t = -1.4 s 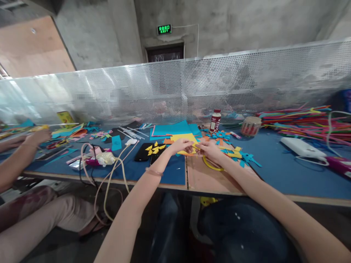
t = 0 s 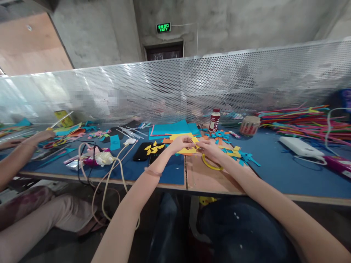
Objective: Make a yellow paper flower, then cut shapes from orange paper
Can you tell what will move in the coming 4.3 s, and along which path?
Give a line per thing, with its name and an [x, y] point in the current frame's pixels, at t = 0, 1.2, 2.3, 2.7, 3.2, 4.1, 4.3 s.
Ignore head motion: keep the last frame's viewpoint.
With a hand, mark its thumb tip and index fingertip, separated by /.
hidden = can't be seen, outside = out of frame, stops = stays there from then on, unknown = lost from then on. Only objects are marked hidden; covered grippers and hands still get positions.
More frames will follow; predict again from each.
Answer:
left hand: [195, 146]/[195, 143] [193, 147]/[194, 147] [194, 150]/[193, 150] [193, 145]/[191, 146] [192, 144]/[191, 145] stops

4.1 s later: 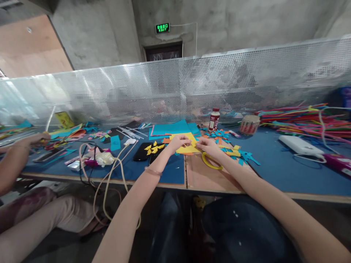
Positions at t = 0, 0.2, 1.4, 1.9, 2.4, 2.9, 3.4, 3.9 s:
right hand: [196, 144]/[199, 148] [195, 145]/[196, 145] [198, 143]/[199, 146] [198, 143]/[197, 143] [199, 142]/[196, 141] [195, 144]/[195, 145] stops

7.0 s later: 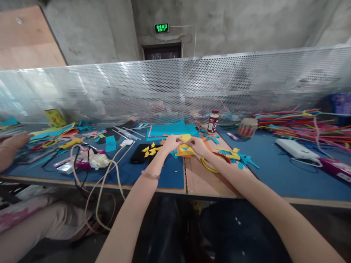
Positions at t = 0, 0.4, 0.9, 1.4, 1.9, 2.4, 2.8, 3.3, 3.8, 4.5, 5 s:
small folded yellow paper piece: [185, 138] [186, 139] [187, 139] [187, 140] [160, 128] [159, 128] [172, 133] [183, 138] stops
bunch of blue paper scraps: [177, 147] [177, 147] [177, 147] [177, 147] [174, 141] [162, 138] stops
left hand: [184, 143]/[184, 144] [185, 142]/[185, 142] [188, 149]/[189, 143] [184, 142]/[184, 143] [159, 128]/[163, 131] [162, 129]/[160, 128] unknown
right hand: [187, 143]/[187, 145] [188, 143]/[187, 144] [189, 144]/[189, 142] [191, 143]/[189, 142] [179, 143]/[178, 141] [180, 129]/[179, 129] [175, 135]/[175, 137] [183, 140]/[184, 141] [189, 141]/[188, 140] [190, 139]/[188, 136] [186, 141]/[185, 137]

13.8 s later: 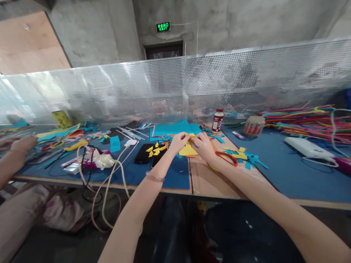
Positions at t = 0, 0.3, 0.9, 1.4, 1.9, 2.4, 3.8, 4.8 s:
left hand: [191, 135]/[190, 140] [191, 137]/[188, 142] [191, 137]/[188, 142] [189, 133]/[189, 138] [192, 139]/[192, 130] [190, 139]/[193, 134] [189, 138]/[190, 138] [189, 139]/[190, 139]
right hand: [192, 141]/[190, 142] [191, 141]/[191, 143] [190, 144]/[191, 143] [193, 142]/[192, 136] [196, 139]/[194, 136] [196, 140]/[194, 133] [194, 141]/[193, 133] [194, 142]/[189, 138]

